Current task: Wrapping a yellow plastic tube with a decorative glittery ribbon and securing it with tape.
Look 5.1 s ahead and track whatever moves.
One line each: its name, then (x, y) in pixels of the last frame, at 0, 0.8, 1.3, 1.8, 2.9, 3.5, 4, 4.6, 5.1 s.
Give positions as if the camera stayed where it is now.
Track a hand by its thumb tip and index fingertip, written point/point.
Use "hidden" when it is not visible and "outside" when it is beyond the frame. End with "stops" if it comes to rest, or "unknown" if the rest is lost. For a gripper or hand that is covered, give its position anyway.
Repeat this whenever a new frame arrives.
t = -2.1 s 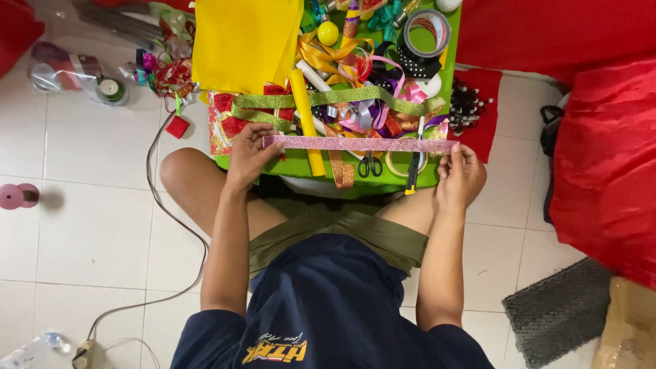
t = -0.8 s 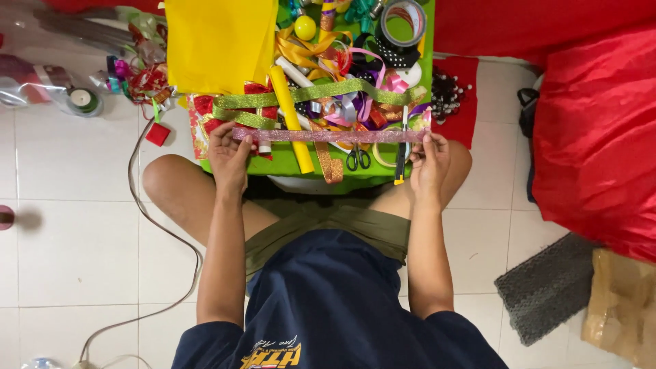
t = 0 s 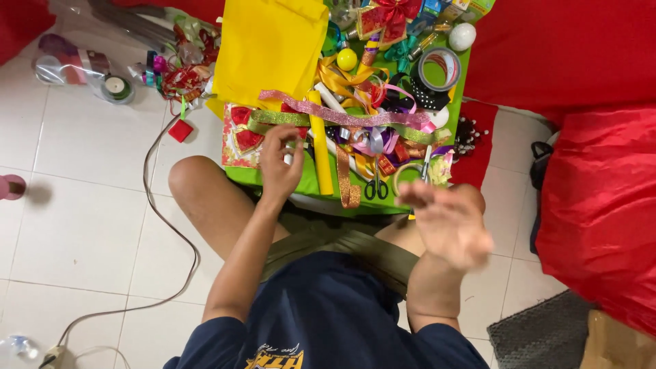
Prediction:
yellow plastic tube: (320, 142) (328, 140) (319, 152) (323, 167) (308, 158) (320, 144) (315, 152) stops
black and yellow utility knife: (424, 172) (424, 172) (424, 172) (424, 172) (424, 172) (428, 182) (451, 185) (449, 207) (412, 195)
pale yellow tape roll: (411, 180) (411, 180) (411, 180) (411, 180) (411, 180) (411, 180) (411, 180) (401, 192) (358, 188)
left hand: (299, 145)/(298, 129) (336, 135)/(312, 110) (321, 140)/(307, 118) (322, 163)/(318, 143) (313, 148)/(304, 130) (334, 142)/(321, 116) (387, 207)/(394, 202) (389, 215)/(394, 210) (331, 193)/(340, 177)
right hand: (495, 249)/(440, 198) (556, 325)/(498, 319) (368, 207)/(360, 196) (338, 209)/(331, 194) (340, 196)/(348, 177) (412, 188)/(425, 180) (438, 193)/(452, 182) (438, 202)/(436, 191) (381, 200)/(395, 183)

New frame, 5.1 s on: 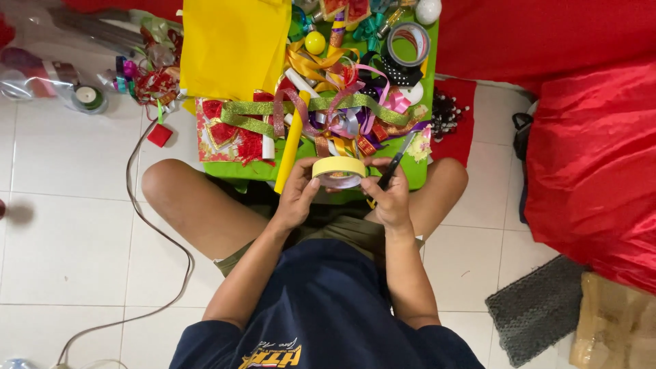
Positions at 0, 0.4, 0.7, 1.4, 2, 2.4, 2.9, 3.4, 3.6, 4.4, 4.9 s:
black and yellow utility knife: (391, 171) (377, 179) (375, 181) (382, 181) (369, 192) (357, 197) (354, 197) (357, 194) (358, 193) (365, 191) (367, 190)
pale yellow tape roll: (339, 172) (335, 174) (336, 173) (341, 188) (349, 170) (349, 169) (347, 171) (347, 168) (345, 170) (345, 170) (344, 175)
left hand: (312, 178)/(319, 161) (310, 174)/(312, 160) (304, 170)/(308, 156) (327, 200)/(342, 188) (333, 182)/(330, 171) (326, 176)/(325, 170) (322, 172)/(320, 170) (324, 174)/(322, 169) (321, 173)/(319, 169) (324, 174)/(322, 170) (321, 178)/(318, 173)
right hand: (363, 181)/(375, 163) (355, 187)/(363, 170) (351, 191)/(363, 175) (356, 190)/(367, 165) (341, 189)/(354, 184) (336, 191)/(348, 189) (334, 192)/(343, 190) (335, 189)/(347, 186) stops

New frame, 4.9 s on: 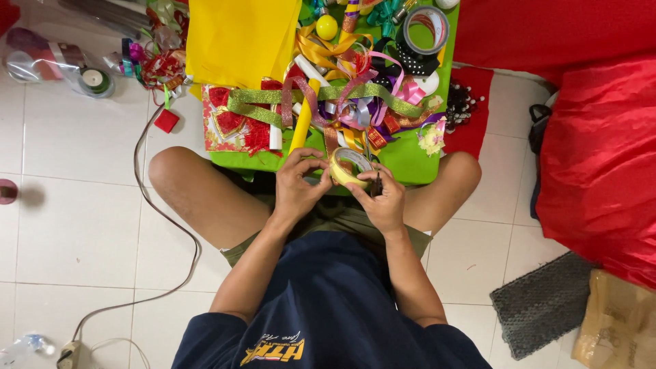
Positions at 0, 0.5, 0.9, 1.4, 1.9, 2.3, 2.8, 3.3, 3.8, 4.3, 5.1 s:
black and yellow utility knife: (377, 184) (385, 180) (392, 178) (395, 177) (371, 172) (356, 195) (360, 193) (359, 193) (356, 192) stops
pale yellow tape roll: (353, 168) (353, 171) (356, 174) (354, 184) (327, 146) (328, 146) (336, 152) (333, 152) (332, 152) (333, 153) (326, 150)
left hand: (329, 170)/(326, 166) (329, 173)/(328, 168) (331, 174)/(332, 166) (342, 192)/(348, 176) (326, 167)/(318, 147) (307, 162)/(319, 151) (331, 177)/(326, 165) (329, 176)/(324, 166) (327, 175)/(324, 166) (330, 175)/(327, 166) (322, 168)/(319, 159)
right hand: (346, 185)/(360, 178) (353, 183)/(366, 177) (361, 182)/(372, 174) (368, 177)/(373, 165) (368, 188)/(363, 179) (353, 199)/(344, 186) (352, 198)/(347, 187) stops

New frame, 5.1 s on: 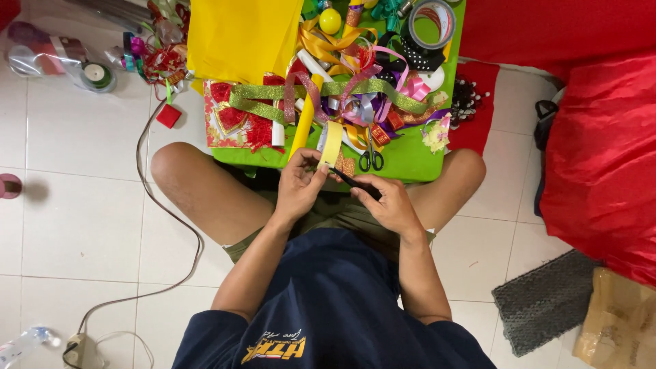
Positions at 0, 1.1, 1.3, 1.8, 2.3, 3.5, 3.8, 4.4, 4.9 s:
black and yellow utility knife: (358, 184) (396, 179) (404, 179) (406, 160) (392, 179) (382, 179) (375, 181) stops
pale yellow tape roll: (329, 147) (370, 168) (377, 167) (415, 157) (409, 158) stops
small piece of tape: hidden hidden (354, 181) (335, 165) (338, 171) (355, 174) (351, 178) stops
left hand: (325, 166)/(322, 156) (358, 190)/(360, 180) (355, 184)/(357, 173) (334, 168)/(331, 157) (337, 173)/(330, 159) (356, 186)/(350, 164) (355, 187)/(352, 170) stops
right hand: (356, 191)/(351, 181) (375, 177)/(384, 175) (384, 175)/(393, 175) (400, 174)/(410, 172) (366, 176)/(380, 179) (358, 177)/(374, 177) (356, 181)/(368, 179) stops

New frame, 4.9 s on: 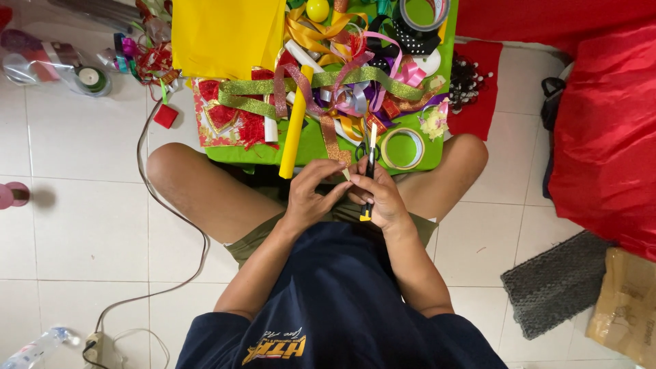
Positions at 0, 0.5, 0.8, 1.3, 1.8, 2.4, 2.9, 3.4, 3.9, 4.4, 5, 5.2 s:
black and yellow utility knife: (369, 174) (368, 175) (367, 175) (367, 175) (375, 175) (377, 177) (378, 173) (375, 175) (374, 175) (374, 176) (362, 182) (356, 181)
small piece of tape: (346, 174) (347, 176) (348, 177) (348, 178) (348, 178) (348, 178) (350, 177) (351, 178) (351, 179) (350, 179) (319, 158) (318, 157)
left hand: (351, 182)/(345, 165) (349, 182)/(347, 169) (348, 182)/(348, 172) (345, 180)/(348, 175) (346, 179)/(348, 174) (347, 180)/(351, 175) (349, 184)/(350, 171) (351, 184)/(350, 173) (351, 184)/(349, 174) (349, 183)/(349, 176) (317, 160)/(319, 158) (315, 159)/(317, 157)

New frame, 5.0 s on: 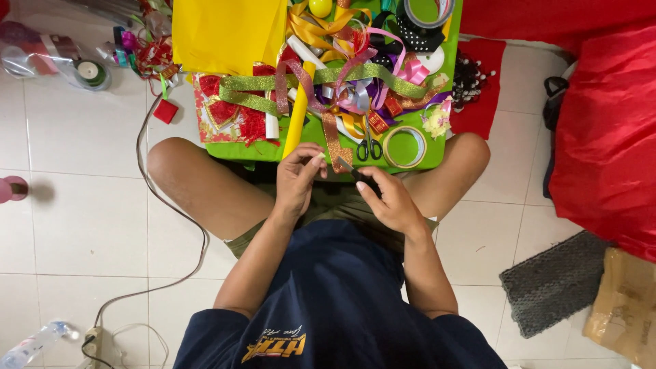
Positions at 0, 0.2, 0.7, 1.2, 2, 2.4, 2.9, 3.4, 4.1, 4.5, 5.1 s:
black and yellow utility knife: (364, 180) (358, 179) (353, 183) (353, 183) (352, 179) (352, 180) (351, 179) (349, 176) (352, 177) (401, 154) (427, 128)
small piece of tape: (321, 156) (320, 155) (320, 156) (323, 158) (326, 159) (326, 159) (328, 158) (331, 162) (331, 161) (298, 148) (314, 151)
left hand: (319, 158)/(321, 156) (317, 157)/(319, 154) (317, 157)/(319, 153) (320, 159)/(322, 156) (324, 161)/(325, 158) (323, 161)/(323, 161) (325, 160)/(324, 161) (329, 164)/(328, 164) (329, 160)/(328, 160) (296, 151)/(298, 151) (311, 154)/(313, 151)
right hand: (360, 185)/(359, 171) (356, 185)/(352, 172) (350, 187)/(347, 174) (349, 187)/(345, 173) (348, 184)/(345, 171) (348, 184)/(345, 171) (347, 181)/(345, 170) (344, 178)/(342, 168) (345, 178)/(344, 170) (404, 158)/(399, 147) (422, 127)/(431, 119)

